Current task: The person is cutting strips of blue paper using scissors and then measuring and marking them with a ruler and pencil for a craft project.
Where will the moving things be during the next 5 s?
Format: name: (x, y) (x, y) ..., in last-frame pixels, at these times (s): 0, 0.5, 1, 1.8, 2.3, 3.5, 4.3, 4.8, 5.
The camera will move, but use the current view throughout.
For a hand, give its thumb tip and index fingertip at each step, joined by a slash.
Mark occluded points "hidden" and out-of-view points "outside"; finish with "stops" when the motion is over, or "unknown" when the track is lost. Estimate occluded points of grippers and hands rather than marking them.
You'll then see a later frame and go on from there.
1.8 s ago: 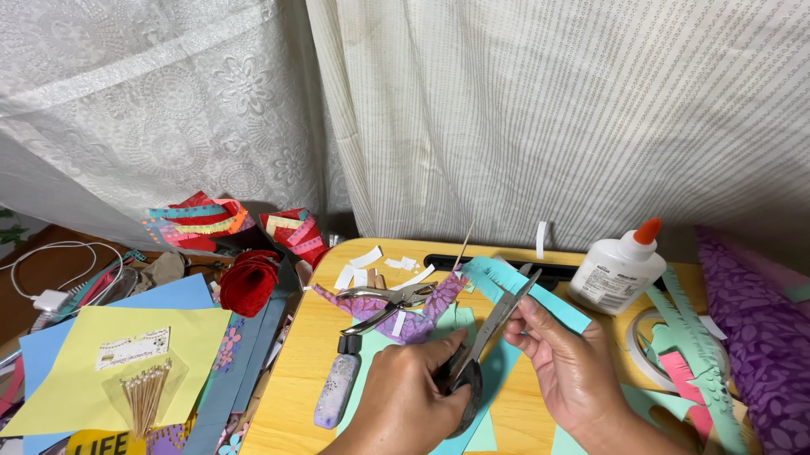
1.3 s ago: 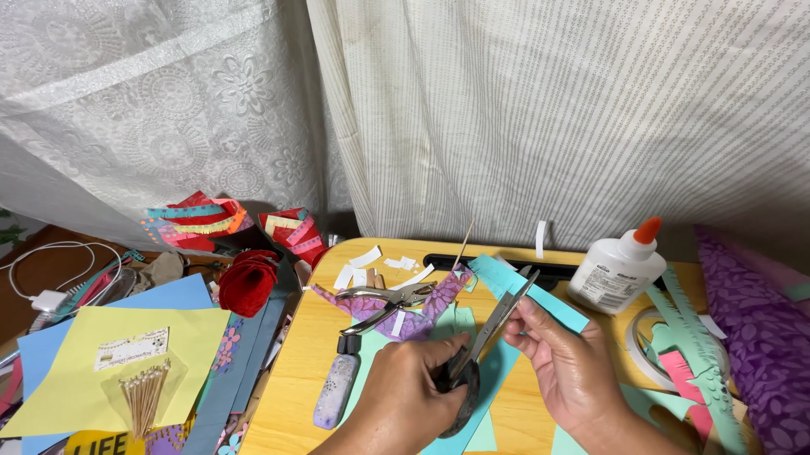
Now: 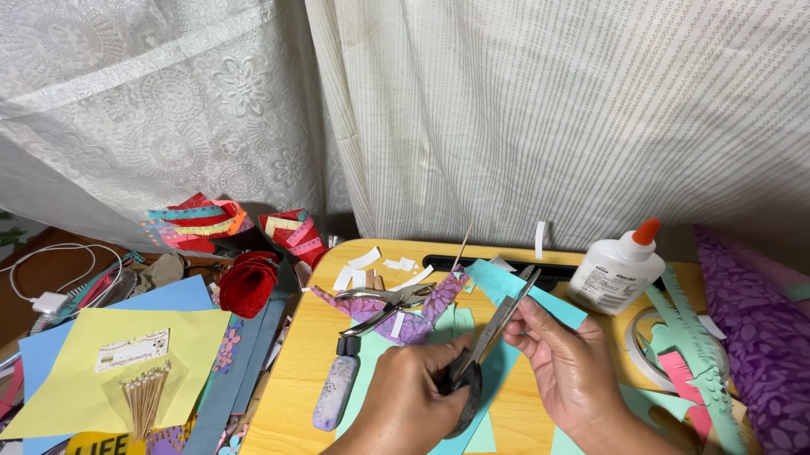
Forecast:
right hand: (524, 307)/(525, 319) (523, 308)/(522, 319) (524, 306)/(523, 313) (529, 304)/(533, 291) (527, 306)/(526, 311) (523, 308)/(525, 309) stops

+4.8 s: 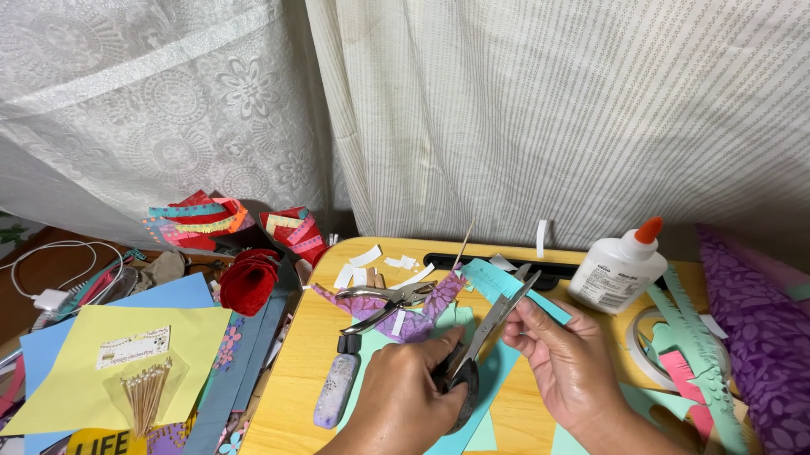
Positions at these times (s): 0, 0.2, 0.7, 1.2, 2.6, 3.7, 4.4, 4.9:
right hand: (522, 307)/(522, 311) (522, 308)/(521, 311) (522, 305)/(521, 308) (521, 306)/(518, 310) (522, 306)/(517, 310) (521, 306)/(514, 311) (532, 299)/(543, 323) (524, 309)/(521, 307)

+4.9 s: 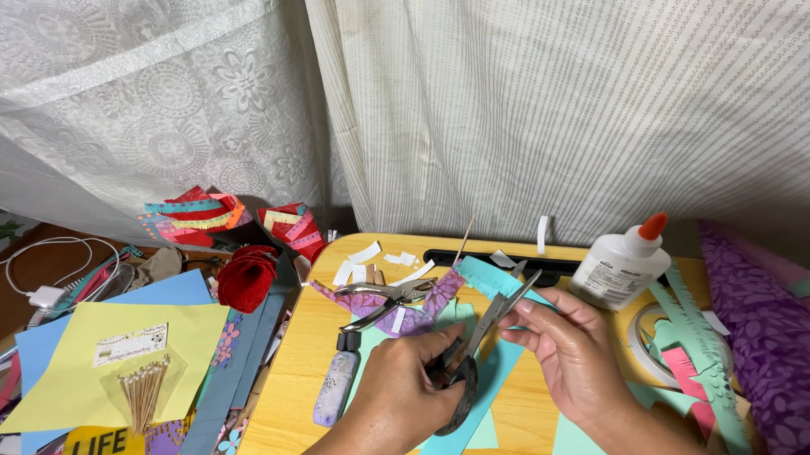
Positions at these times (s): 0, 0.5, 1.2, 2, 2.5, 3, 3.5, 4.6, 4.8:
left hand: (458, 381)/(466, 328) (461, 383)/(476, 336) (458, 385)/(473, 335) (466, 385)/(476, 340) (462, 386)/(478, 341) (467, 394)/(478, 339) (464, 391)/(474, 333) (460, 384)/(477, 345) (462, 382)/(473, 340)
right hand: (524, 307)/(521, 305) (528, 309)/(528, 303) (528, 308)/(528, 304) (523, 309)/(518, 306) (523, 308)/(517, 305) (535, 307)/(532, 299) (537, 307)/(540, 302) (523, 312)/(514, 299) (524, 312)/(517, 300)

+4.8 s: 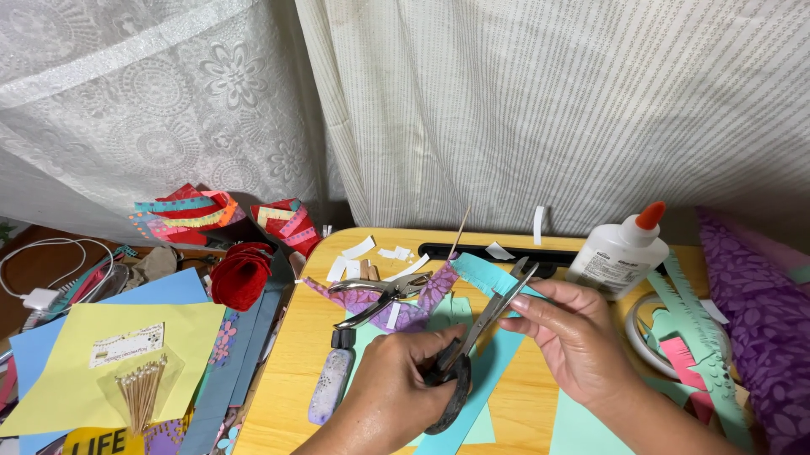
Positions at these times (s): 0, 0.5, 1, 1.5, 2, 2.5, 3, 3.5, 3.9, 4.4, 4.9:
left hand: (457, 377)/(468, 334) (454, 376)/(468, 332) (445, 378)/(458, 322) (451, 374)/(468, 334) (452, 375)/(470, 332) (450, 378)/(468, 334) (445, 377)/(461, 329) (454, 375)/(464, 333) (449, 375)/(463, 333) (445, 378)/(451, 317) (442, 378)/(455, 327)

